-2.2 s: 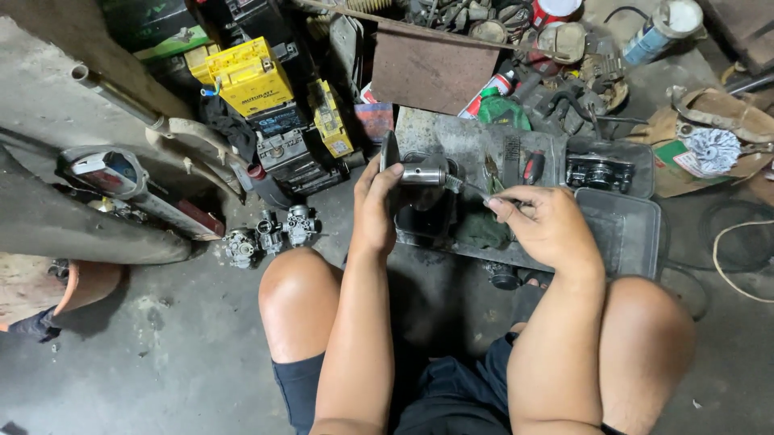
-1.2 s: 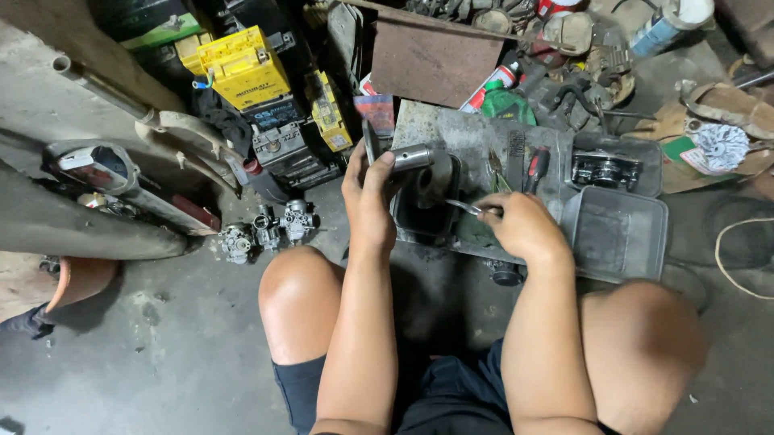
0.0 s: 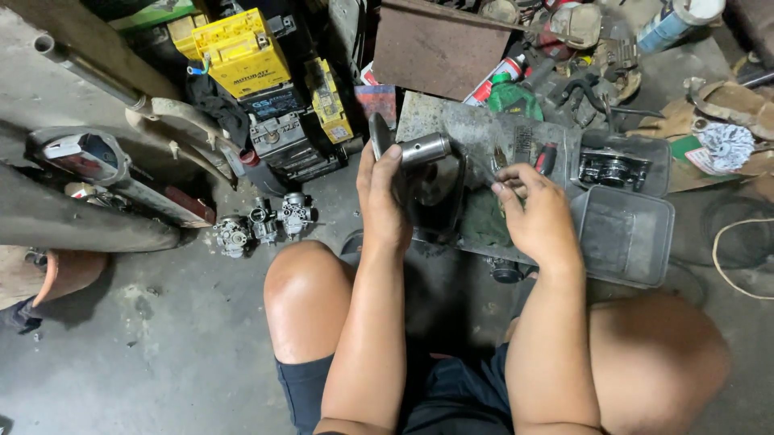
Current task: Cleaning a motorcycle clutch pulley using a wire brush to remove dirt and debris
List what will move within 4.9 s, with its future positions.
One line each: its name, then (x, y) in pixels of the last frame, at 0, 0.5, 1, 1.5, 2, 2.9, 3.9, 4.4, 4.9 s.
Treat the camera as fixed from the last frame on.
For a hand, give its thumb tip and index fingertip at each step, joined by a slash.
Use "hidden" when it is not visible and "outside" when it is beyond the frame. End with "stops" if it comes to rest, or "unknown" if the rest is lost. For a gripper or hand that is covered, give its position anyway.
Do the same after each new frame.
wire brush with green handle: (491, 178) (495, 175) (479, 185) (477, 186) (477, 186) (494, 178) (491, 183) (490, 186) (486, 175)
left hand: (399, 149)/(395, 131) (394, 143)/(384, 130) (396, 144)/(382, 130) (398, 152)/(373, 130) (414, 170)/(362, 125) (444, 185)/(372, 116) (450, 190)/(372, 115) (450, 188)/(371, 115) (445, 191)/(373, 116)
right hand: (498, 188)/(497, 180) (500, 191)/(500, 180) (488, 199)/(486, 188) (485, 210)/(482, 196) (483, 218)/(480, 203) (504, 212)/(500, 199) (506, 216)/(499, 201) (507, 218)/(499, 202) (498, 207)/(494, 188)

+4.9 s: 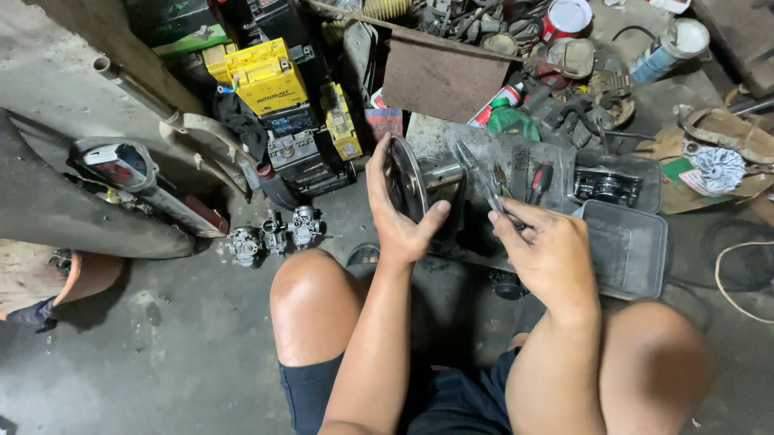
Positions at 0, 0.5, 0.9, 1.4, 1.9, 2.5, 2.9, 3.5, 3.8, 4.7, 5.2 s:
metal clutch pulley with shaft: (414, 180) (396, 174) (392, 178) (398, 178) (406, 179) (403, 179) (405, 181) (394, 174) (379, 176) (385, 177) (395, 177)
wire brush with green handle: (490, 192) (479, 208) (482, 214) (491, 208) (498, 198) (498, 197) (496, 199) (498, 188) (462, 225) (465, 228) (484, 192)
left hand: (451, 205)/(387, 136) (407, 188)/(371, 143) (383, 185)/(384, 149) (382, 185)/(393, 153) (388, 189)/(403, 147) (371, 182)/(407, 159) (366, 181)/(402, 155) (355, 178)/(387, 155) (342, 182)/(373, 153) (335, 177)/(377, 153) (347, 178)/(379, 157)
right hand: (500, 221)/(497, 204) (496, 232)/(490, 217) (501, 228)/(496, 217) (504, 224)/(503, 215) (513, 210)/(506, 206) (514, 210)/(508, 207) (505, 212)/(501, 207) (517, 208)/(505, 208) (477, 234)/(472, 229) (478, 238)/(475, 235) (502, 199)/(489, 206)

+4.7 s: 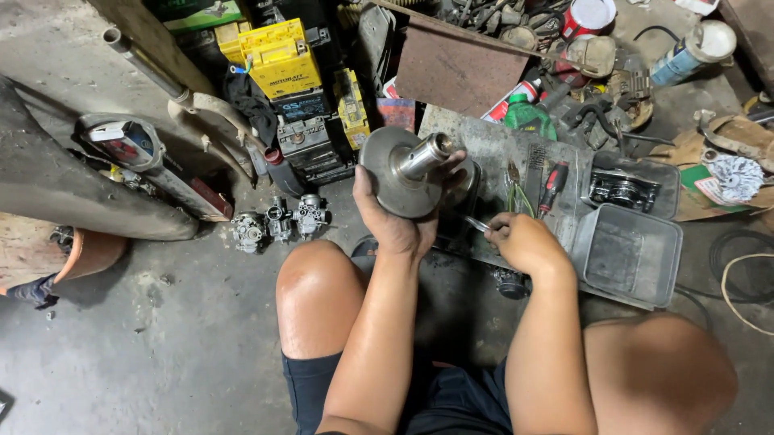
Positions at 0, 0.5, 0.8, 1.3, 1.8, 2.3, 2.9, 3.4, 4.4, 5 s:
metal clutch pulley with shaft: (406, 168) (415, 169) (426, 174) (435, 178) (438, 180) (436, 178) (434, 167) (450, 173) (457, 183) (463, 184)
wire brush with green handle: (479, 225) (506, 188) (514, 189) (517, 195) (524, 193) (525, 192) (527, 186) (531, 186) (556, 190) (544, 196)
left hand: (356, 166)/(400, 143) (366, 168)/(400, 148) (375, 155)/(433, 145) (386, 149)/(443, 159) (395, 152)/(450, 162) (400, 156)/(448, 164) (467, 197)/(404, 134) (491, 197)/(422, 127) (504, 214)/(419, 143) (506, 210)/(429, 145)
right hand: (492, 235)/(489, 232) (524, 197)/(510, 204) (525, 194)/(519, 193) (528, 195)/(524, 191) (536, 194)/(531, 189) (537, 192)/(535, 188) (540, 200)/(530, 202) (544, 207)/(539, 206) (564, 207)/(555, 207) (558, 214)/(545, 207)

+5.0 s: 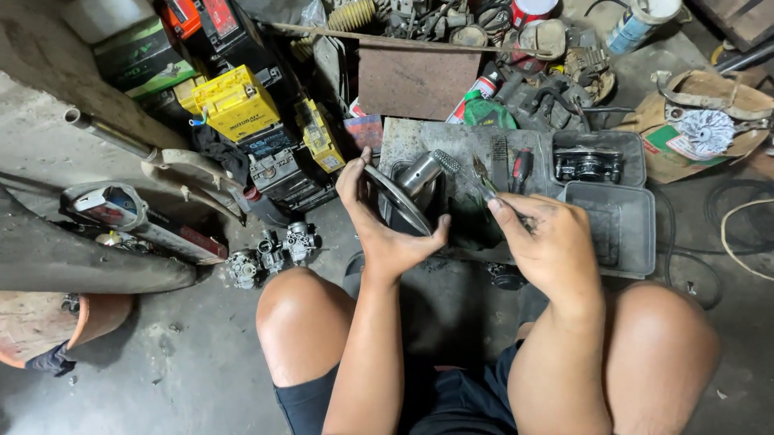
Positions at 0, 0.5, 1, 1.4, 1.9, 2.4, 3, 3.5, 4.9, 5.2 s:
metal clutch pulley with shaft: (403, 195) (376, 186) (391, 201) (391, 204) (396, 205) (398, 205) (400, 204) (393, 202) (393, 189) (393, 192)
wire brush with green handle: (485, 192) (489, 186) (468, 194) (486, 196) (487, 197) (483, 200) (486, 196) (487, 192) (462, 196) (466, 195)
left hand: (450, 212)/(362, 164) (360, 193)/(366, 162) (343, 171)/(407, 183) (337, 165)/(415, 184) (349, 168)/(422, 189) (347, 169)/(424, 188) (350, 165)/(428, 186) (340, 168)/(421, 184) (436, 222)/(359, 164) (454, 226)/(355, 163)
right hand: (500, 207)/(488, 202) (500, 194)/(499, 188) (480, 199)/(477, 195) (501, 197)/(494, 193) (502, 198)/(494, 192) (499, 199)/(493, 193) (501, 196)/(492, 191) (503, 195)/(497, 190) (471, 205)/(464, 200) (475, 205)/(470, 201)

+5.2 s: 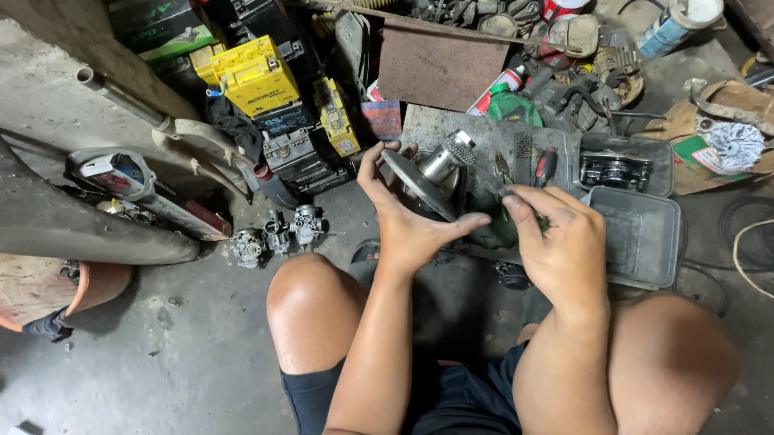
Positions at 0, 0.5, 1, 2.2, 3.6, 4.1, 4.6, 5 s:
metal clutch pulley with shaft: (423, 180) (439, 186) (440, 185) (421, 182) (425, 190) (421, 202) (422, 199) (421, 196)
wire brush with green handle: (501, 188) (503, 195) (494, 205) (496, 200) (505, 193) (491, 208) (481, 211) (491, 199)
left hand: (485, 221)/(385, 147) (477, 211)/(408, 157) (477, 209)/(424, 162) (466, 231)/(382, 147) (366, 159)/(447, 177) (359, 156)/(463, 192) (363, 156)/(460, 187) (361, 157)/(454, 180)
right hand: (510, 200)/(504, 196) (522, 207)/(509, 202) (511, 219)/(501, 213) (505, 205)/(500, 202) (515, 191)/(511, 188) (501, 207)/(494, 200) (492, 210)/(490, 203) (502, 200)/(499, 195)

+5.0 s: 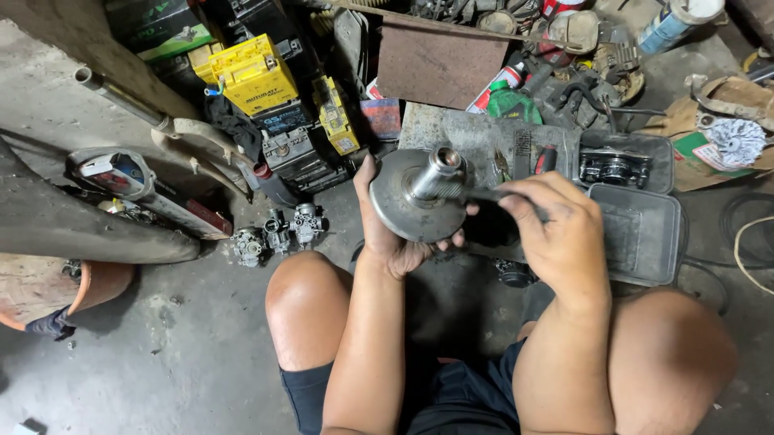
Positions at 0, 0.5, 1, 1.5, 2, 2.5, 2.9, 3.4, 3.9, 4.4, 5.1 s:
metal clutch pulley with shaft: (420, 192) (421, 187) (421, 181) (394, 181) (388, 183) (391, 185) (387, 183) (392, 186) (399, 188) stops
wire brush with green handle: (490, 195) (540, 168) (531, 166) (522, 191) (468, 225) (468, 225) (494, 209) (457, 226) (475, 207) (484, 203) (476, 215)
left hand: (359, 153)/(453, 176) (363, 152)/(446, 160) (370, 155)/(433, 155) (327, 178)/(399, 136) (320, 178)/(381, 135) (323, 181)/(385, 138) (325, 183)/(381, 139) (327, 185)/(391, 149) (341, 183)/(398, 156) (347, 180)/(405, 146) (345, 178)/(409, 144)
right hand: (501, 196)/(498, 191) (555, 172)/(539, 177) (537, 181)/(533, 182) (531, 199)/(531, 199) (477, 226)/(474, 226) (480, 223)/(479, 224) (504, 212)/(511, 222) (471, 226)/(468, 230) (493, 209)/(486, 215) (502, 213)/(497, 215) (497, 222)/(489, 227)

